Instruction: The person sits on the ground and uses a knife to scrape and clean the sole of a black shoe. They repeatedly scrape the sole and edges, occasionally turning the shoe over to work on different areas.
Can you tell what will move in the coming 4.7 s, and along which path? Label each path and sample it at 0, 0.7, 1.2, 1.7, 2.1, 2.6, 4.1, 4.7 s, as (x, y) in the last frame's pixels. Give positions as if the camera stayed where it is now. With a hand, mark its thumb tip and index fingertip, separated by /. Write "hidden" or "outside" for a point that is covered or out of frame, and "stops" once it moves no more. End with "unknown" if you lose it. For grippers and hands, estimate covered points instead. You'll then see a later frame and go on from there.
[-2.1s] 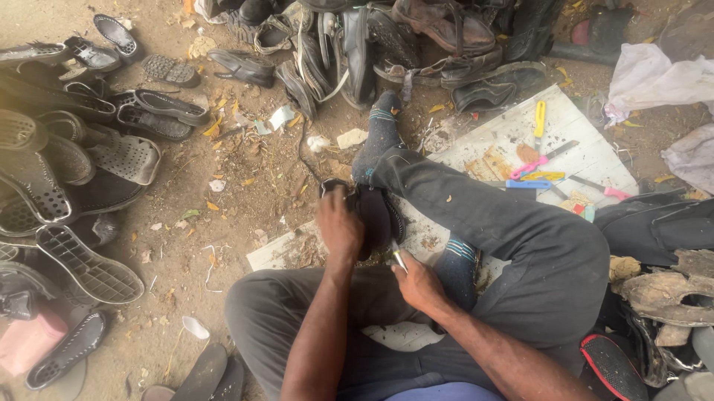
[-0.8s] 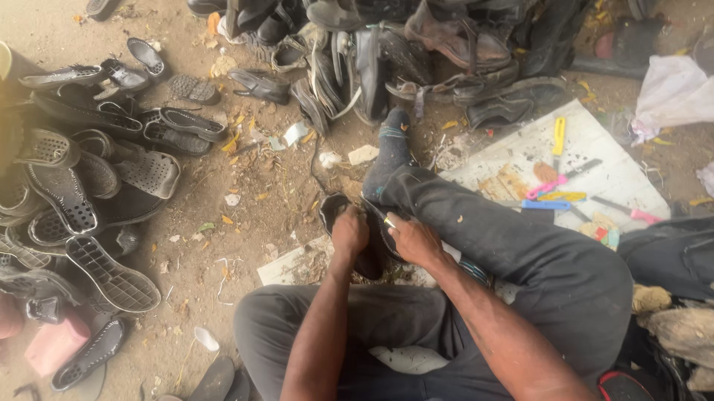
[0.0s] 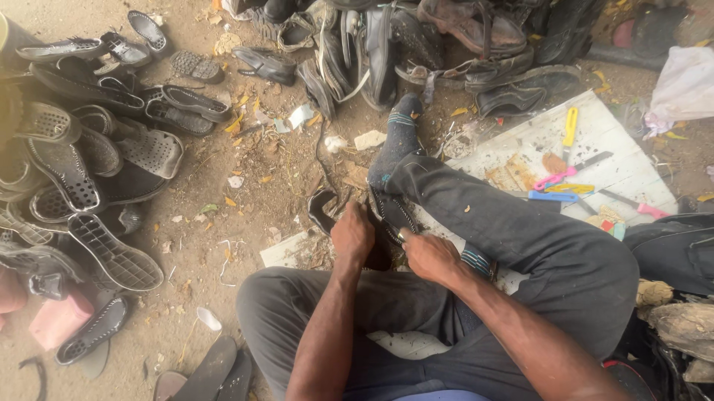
knife with yellow handle: (403, 237) (414, 265) (413, 249) (427, 238) (409, 235) (397, 236) (420, 245) (411, 219)
worn sandal sole: (442, 75) (442, 75) (442, 75) (442, 75) (442, 75) (460, 57) (367, 222) (377, 222)
grey sandal strap: (422, 78) (422, 78) (422, 78) (422, 78) (422, 78) (442, 64) (369, 198) (364, 197)
left hand: (364, 204)/(359, 211) (350, 216)/(347, 217) (397, 231)/(380, 224) (386, 233)/(393, 234) (220, 151)/(238, 159) (429, 71)/(424, 59) (376, 196)/(375, 205) (372, 197)/(373, 200)
right hand: (408, 243)/(407, 228) (418, 270)/(415, 256) (419, 263)/(421, 244) (429, 247)/(430, 233) (413, 245)/(413, 230) (401, 243)/(400, 229) (417, 253)/(420, 246) (415, 226)/(411, 219)

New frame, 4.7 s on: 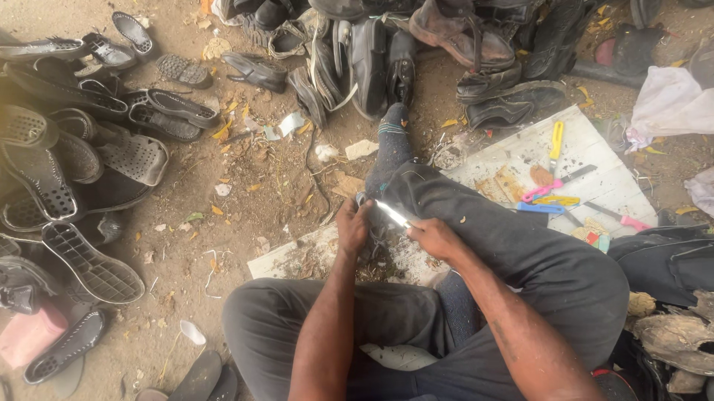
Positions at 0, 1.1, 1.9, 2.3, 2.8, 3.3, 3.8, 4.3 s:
knife with yellow handle: (406, 224) (396, 260) (382, 216) (384, 223) (380, 228) (384, 236) (404, 229) (398, 237)
grey sandal strap: (361, 202) (357, 205) (351, 191) (354, 197) (343, 198) (304, 192) (324, 186) (324, 186)
left hand: (369, 201)/(370, 204) (347, 193)/(356, 203) (353, 199)/(354, 202) (354, 198)/(358, 200) (351, 200)/(353, 200) (322, 194)/(304, 192) (390, 235)/(381, 218) (371, 229)/(372, 229)
right hand: (410, 231)/(406, 223) (398, 257)/(396, 254) (384, 218)/(388, 219) (384, 228)/(391, 231) (380, 234)/(388, 242) (384, 243)/(392, 249) (403, 239)/(411, 243) (399, 242)/(407, 249)

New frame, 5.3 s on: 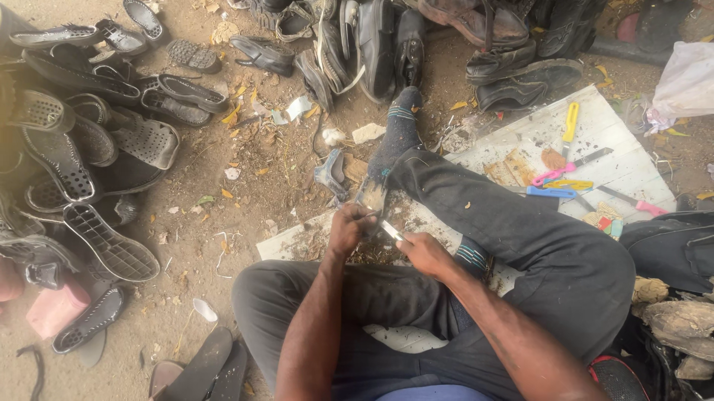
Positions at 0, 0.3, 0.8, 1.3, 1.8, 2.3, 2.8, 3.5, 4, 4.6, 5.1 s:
knife with yellow handle: (397, 236) (401, 246) (396, 251) (410, 222) (370, 210) (370, 228) (384, 254) (406, 241) (415, 230) (413, 221) (399, 228)
worn sandal sole: (371, 203) (371, 200) (370, 209) (371, 210) (365, 211) (370, 208) (366, 209) (366, 209) (373, 204) (206, 164) hidden
grey sandal strap: (331, 174) (331, 174) (331, 174) (331, 174) (331, 174) (331, 174) (331, 174) (332, 146) hidden hidden hidden
dusty black shoe: (501, 63) (501, 63) (501, 63) (501, 63) (501, 63) (501, 63) (501, 63) (501, 63) (501, 63) (501, 63) (527, 36)
left hand: (374, 217)/(375, 220) (372, 216)/(374, 218) (352, 207)/(353, 196) (350, 211)/(353, 207) (349, 206)/(348, 208) (348, 203)/(347, 205) (303, 199)/(304, 198) (339, 152)/(338, 156) (393, 200)/(375, 192) (200, 201)/(204, 183) (504, 64)/(505, 32)
right hand: (398, 241)/(406, 253) (400, 249)/(403, 255) (397, 255)/(403, 258) (410, 233)/(411, 217) (375, 219)/(371, 203) (373, 236)/(367, 213) (395, 259)/(385, 243) (410, 247)/(405, 226) (416, 240)/(414, 224) (416, 232)/(413, 212) (389, 252)/(389, 241)

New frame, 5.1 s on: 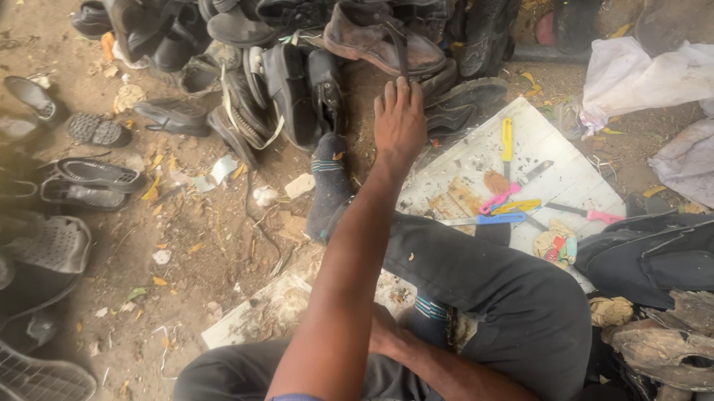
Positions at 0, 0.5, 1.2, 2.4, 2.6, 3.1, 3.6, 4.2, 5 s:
knife with yellow handle: (342, 301) (331, 309) (349, 313) (297, 304) (293, 302) (300, 306) (314, 317) (341, 353) (316, 309)
dusty black shoe: (433, 82) (283, 207) (269, 275) (290, 279) (293, 276) (292, 274) (293, 278) (293, 276) (303, 277)
left hand: (416, 113)/(410, 82) (277, 251)/(270, 240) (275, 317)/(261, 316) (291, 312)/(283, 302) (291, 312)/(288, 304) (287, 311)/(293, 307) (286, 313)/(290, 308) (280, 304)/(277, 299) (302, 319)/(302, 311)
right hand: (338, 325)/(338, 310) (333, 317)/(331, 294) (355, 330)/(354, 305) (305, 318)/(302, 293) (301, 315)/(298, 290) (310, 322)/(308, 297) (322, 333)/(323, 311) (345, 370)/(345, 342) (319, 319)/(326, 321)

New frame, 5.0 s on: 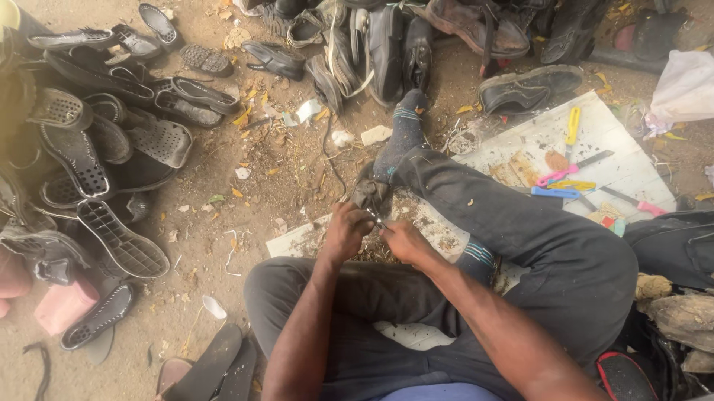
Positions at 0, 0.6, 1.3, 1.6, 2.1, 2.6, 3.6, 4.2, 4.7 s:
knife with yellow handle: (380, 223) (425, 257) (419, 252) (415, 257) (441, 260) (450, 257) (469, 250) (493, 235) (327, 108)
dusty black shoe: (371, 196) (398, 201) (405, 207) (403, 206) (398, 202) (394, 206) (393, 207) (389, 204) (387, 196)
left hand: (370, 225)/(371, 219) (410, 224)/(411, 221) (412, 219)/(417, 214) (411, 214)/(415, 212) (385, 217)/(382, 219) (370, 215)/(371, 217) (424, 249)/(436, 228) (448, 243)/(448, 229) (302, 161)/(299, 154)
right hand: (382, 230)/(386, 236) (421, 261)/(425, 260) (410, 248)/(408, 243) (410, 263)/(411, 251) (442, 278)/(440, 268) (458, 240)/(462, 241) (474, 235)/(476, 223) (492, 245)/(488, 226) (319, 82)/(327, 112)

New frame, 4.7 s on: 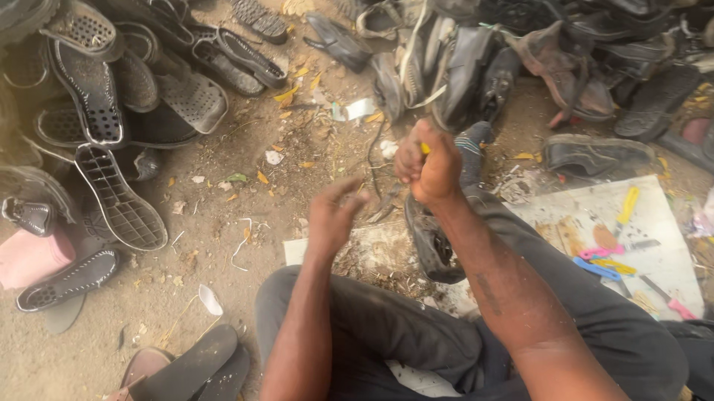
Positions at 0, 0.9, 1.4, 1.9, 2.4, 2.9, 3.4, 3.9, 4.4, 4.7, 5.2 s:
knife with yellow handle: (424, 149) (444, 211) (492, 331) (481, 320) (451, 312) (443, 283) (468, 298) (437, 263) (433, 269) (432, 296) (435, 270)
dusty black shoe: (433, 239) (433, 239) (433, 239) (448, 240) (447, 241) (451, 242) (415, 253) (409, 237) (406, 245) (404, 245) (402, 229)
left hand: (366, 192)/(359, 181) (413, 233)/(404, 236) (463, 304)/(456, 306) (459, 267)/(457, 268) (459, 263)/(461, 260) (463, 252)/(471, 245) (454, 261)/(444, 256) (420, 223)/(419, 224) (416, 223)/(419, 226) (407, 218)/(413, 218) (422, 226)/(415, 234)
right hand: (425, 120)/(422, 154) (508, 167)/(484, 195) (497, 348)/(492, 332) (486, 326)/(472, 316) (447, 307)/(446, 309) (438, 286)/(435, 290) (465, 302)/(464, 315) (436, 268)/(435, 263) (433, 279)/(432, 278) (433, 303)/(434, 299) (435, 277)/(435, 274)

